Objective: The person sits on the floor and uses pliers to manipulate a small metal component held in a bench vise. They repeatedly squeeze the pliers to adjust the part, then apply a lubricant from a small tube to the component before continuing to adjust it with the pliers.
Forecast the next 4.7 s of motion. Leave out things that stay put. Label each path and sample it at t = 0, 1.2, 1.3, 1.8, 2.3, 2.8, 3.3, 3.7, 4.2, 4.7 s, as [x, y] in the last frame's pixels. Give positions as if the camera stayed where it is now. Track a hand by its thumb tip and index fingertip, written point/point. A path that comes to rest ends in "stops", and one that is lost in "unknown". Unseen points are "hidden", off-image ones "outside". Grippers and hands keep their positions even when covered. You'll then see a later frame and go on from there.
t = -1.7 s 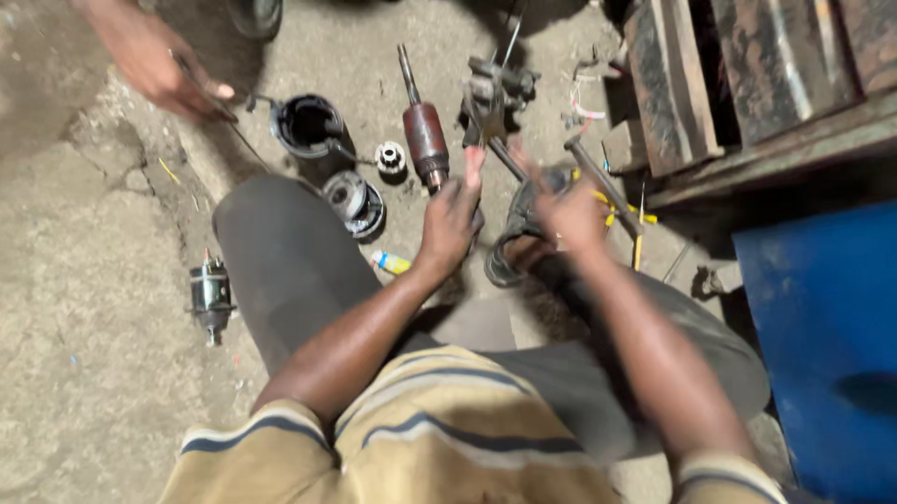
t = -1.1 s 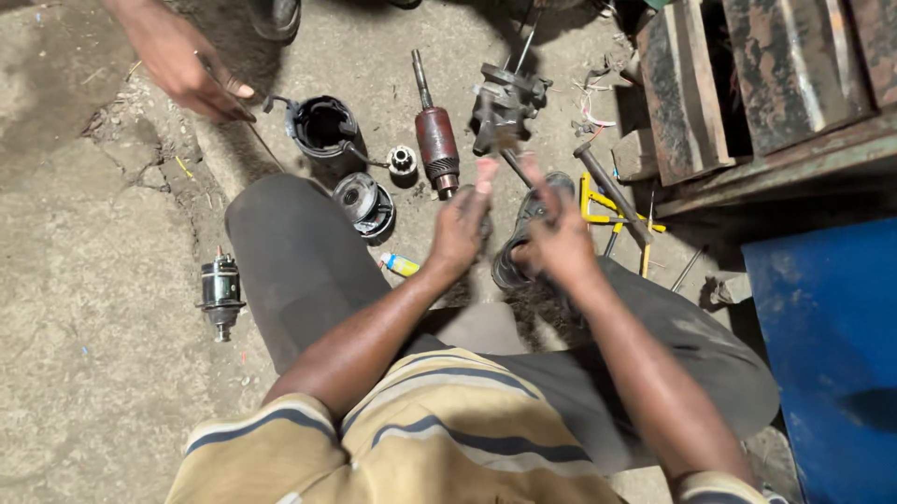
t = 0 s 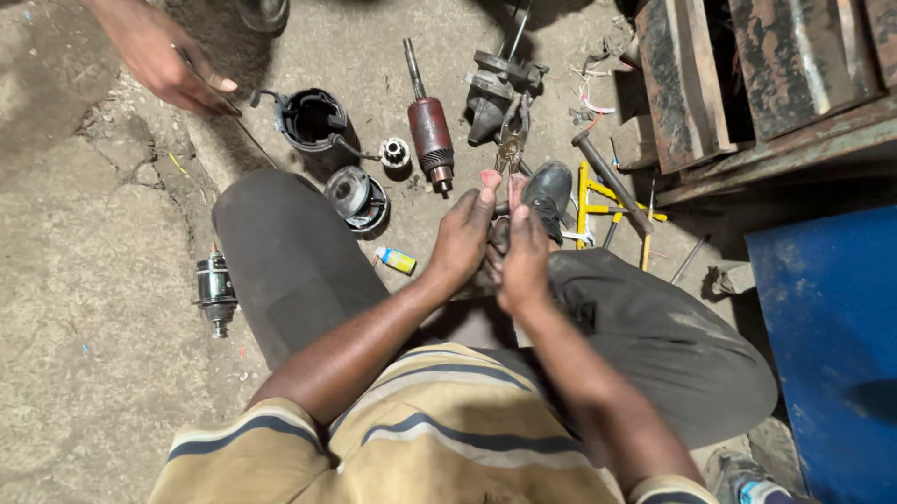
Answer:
pink-handled pliers: [505, 182] [493, 175] [490, 157] [494, 181] [508, 170] [494, 156] [483, 162] [491, 173] [483, 144] [498, 175]
left hand: [484, 192]/[485, 212] [474, 183]/[465, 208] [478, 181]/[471, 203] [474, 188]/[466, 207] [491, 185]/[470, 204] [488, 187]/[475, 201] [479, 183]/[477, 194] [487, 198]/[472, 217] [472, 176]/[461, 191] [499, 191]/[485, 198]
right hand: [525, 202]/[507, 184] [522, 183]/[503, 179] [515, 175]/[503, 171] [523, 196]/[515, 182] [538, 185]/[521, 173] [523, 183]/[514, 176] [519, 180]/[506, 170] [525, 200]/[509, 185] [523, 164]/[504, 154] [528, 191]/[514, 177]

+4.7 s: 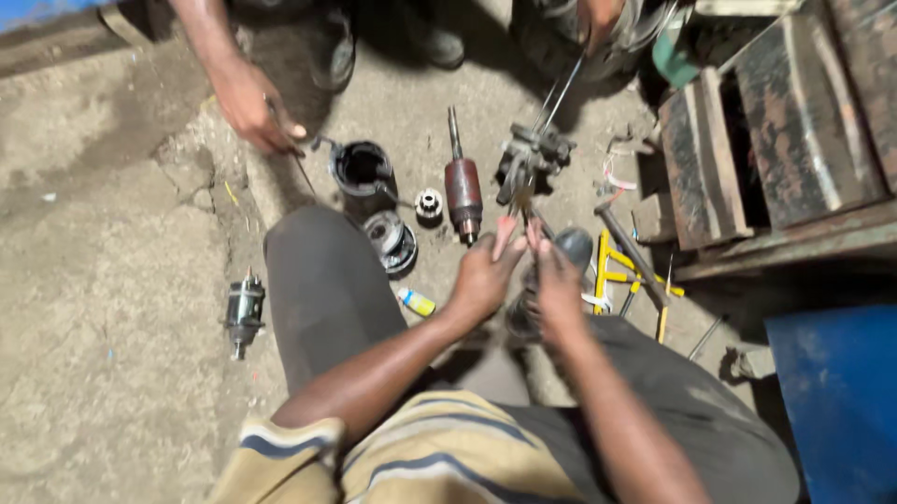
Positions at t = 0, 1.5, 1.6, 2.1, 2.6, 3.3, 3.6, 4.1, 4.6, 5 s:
pink-handled pliers: [520, 228] [523, 215] [519, 221] [534, 219] [542, 208] [519, 189] [501, 188] [521, 211] [515, 219] [526, 249]
left hand: [520, 242]/[505, 248] [489, 230]/[476, 233] [486, 226]/[484, 241] [505, 219]/[502, 250] [517, 210]/[511, 242] [502, 202]/[498, 233] [489, 198]/[494, 228] [497, 209]/[492, 238] [482, 222]/[470, 231] [334, 97]/[320, 103]
right hand: [546, 245]/[534, 231] [542, 252]/[523, 240] [546, 252]/[522, 239] [557, 244]/[536, 230] [566, 230]/[545, 222] [563, 222]/[543, 221] [555, 207]/[529, 205] [559, 223]/[536, 206] [522, 245]/[515, 242] [522, 263]/[520, 243]

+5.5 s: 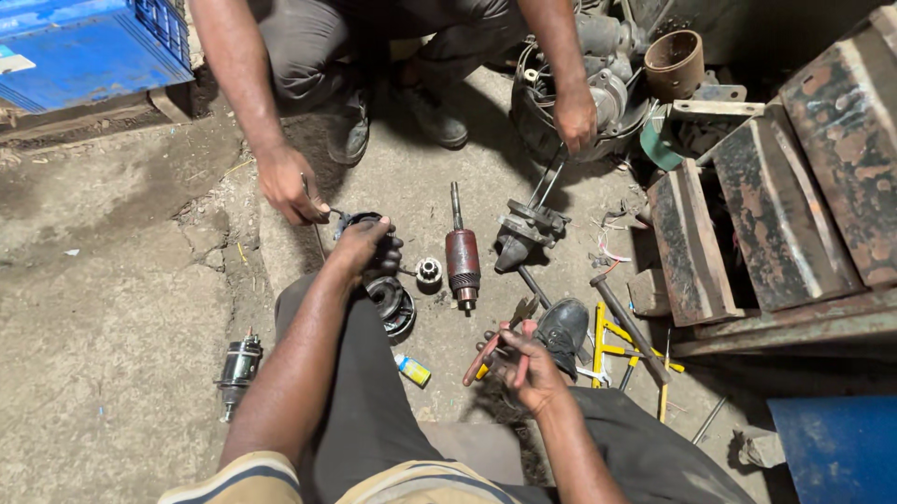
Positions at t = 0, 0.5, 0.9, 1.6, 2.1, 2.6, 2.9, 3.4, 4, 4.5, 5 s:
pink-handled pliers: [505, 347] [501, 340] [505, 350] [505, 343] [524, 311] [506, 289] [501, 288] [534, 273] [513, 262] [487, 270] [485, 277]
left hand: [387, 218]/[392, 232] [389, 217]/[393, 229] [328, 189]/[360, 191] [385, 206]/[411, 224] [386, 206]/[403, 226] [402, 227]/[405, 244] [480, 293]/[477, 313] [502, 283]/[489, 294] [497, 254]/[498, 285] [471, 257]/[474, 286] [469, 265]/[471, 288]
right hand: [509, 335]/[503, 328] [501, 348]/[488, 334] [505, 349]/[497, 339] [504, 352]/[494, 335] [509, 339]/[501, 312] [500, 327]/[490, 297] [491, 317]/[489, 296] [542, 289]/[527, 281] [537, 271]/[520, 266] [511, 271]/[495, 276] [523, 280]/[510, 277]

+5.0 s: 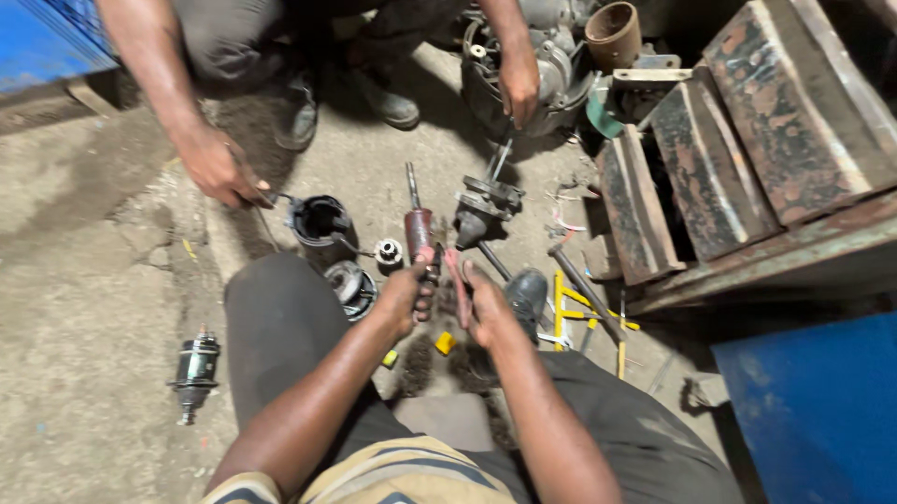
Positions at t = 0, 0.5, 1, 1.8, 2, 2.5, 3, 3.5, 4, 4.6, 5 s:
pink-handled pliers: [440, 266] [445, 264] [436, 250] [450, 248] [453, 247] [442, 248] [441, 244] [446, 250] [448, 249] [471, 246] [460, 241]
left hand: [423, 256]/[428, 278] [427, 252]/[432, 276] [416, 250]/[429, 272] [437, 244]/[445, 270] [431, 247]/[438, 274] [423, 248]/[434, 269] [426, 248]/[436, 265] [430, 253]/[440, 266] [434, 250]/[443, 253] [447, 255]/[456, 270] [441, 259]/[449, 277]
right hand: [478, 264]/[465, 263] [596, 254]/[608, 247] [456, 253]/[445, 243] [467, 258]/[458, 253] [475, 254]/[463, 260] [466, 248]/[451, 253] [464, 256]/[458, 252] [459, 296]/[461, 262] [464, 304]/[485, 257] [481, 290]/[499, 250] [480, 303]/[490, 268]

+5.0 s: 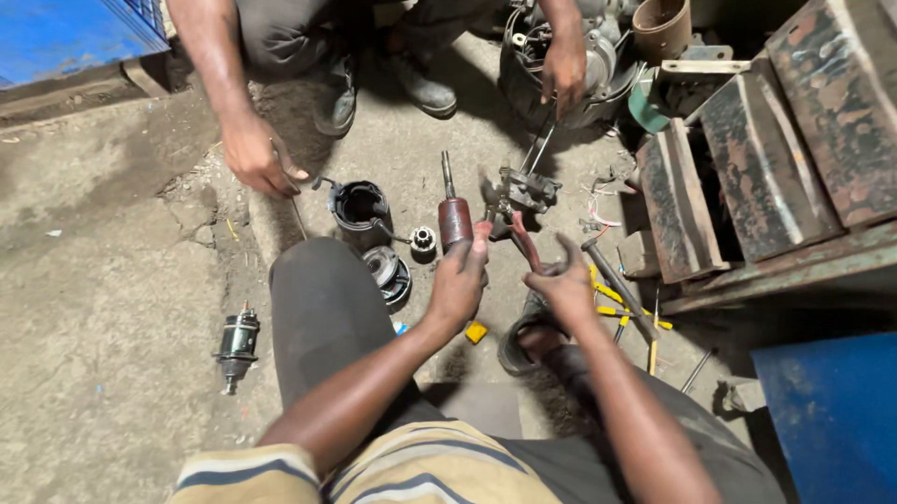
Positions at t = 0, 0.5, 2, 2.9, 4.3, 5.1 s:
pink-handled pliers: [500, 230] [510, 227] [508, 229] [519, 222] [517, 213] [525, 225]
left hand: [484, 245]/[488, 264] [493, 242]/[497, 267] [497, 229]/[509, 244] [496, 231]/[514, 241] [494, 229]/[510, 245] [496, 237]/[505, 265]
right hand: [512, 294]/[525, 260] [515, 277]/[522, 238] [534, 275]/[539, 245] [524, 275]/[532, 235] [534, 270]/[541, 228] [545, 275]/[553, 239]

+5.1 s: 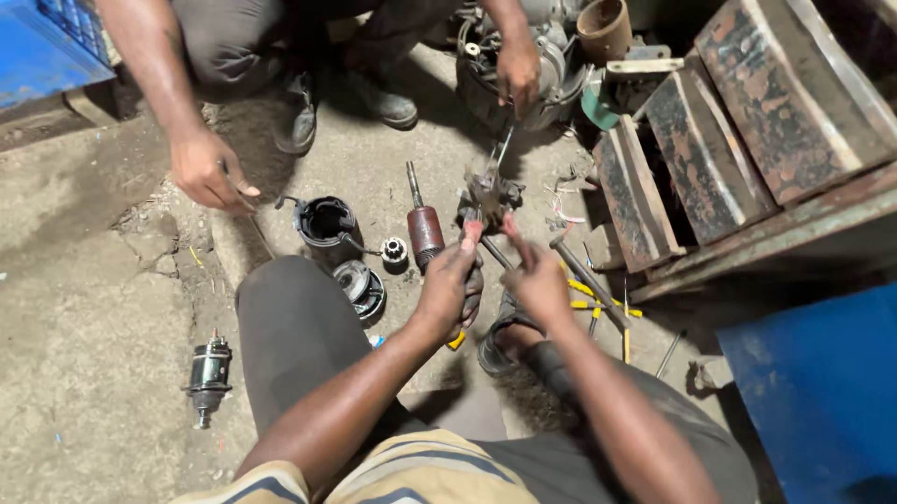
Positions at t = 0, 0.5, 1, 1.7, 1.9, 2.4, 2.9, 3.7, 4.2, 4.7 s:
pink-handled pliers: [489, 224] [481, 223] [489, 216] [481, 219] [468, 214] [465, 216] [499, 242] [470, 242] [470, 249] [490, 251]
small yellow and blue lubricant spray can: [377, 342] [377, 342] [377, 342] [377, 342] [377, 342] [377, 342] [377, 342] [420, 345] [447, 331] [444, 268]
left hand: [459, 239]/[472, 266] [451, 230]/[465, 261] [460, 212]/[462, 240] [454, 215]/[454, 243] [455, 218]/[458, 237] [446, 218]/[450, 239] [461, 234]/[452, 231] [402, 339]/[380, 340] [445, 315]/[445, 320] [405, 219]/[381, 167]
right hand: [515, 271]/[519, 235] [513, 263]/[515, 240] [514, 238]/[513, 219] [512, 237]/[506, 216] [491, 241]/[491, 218] [488, 244]/[489, 231] [486, 282]/[496, 266] [475, 282]/[453, 256] [474, 289]/[458, 265] [492, 294]/[469, 260]

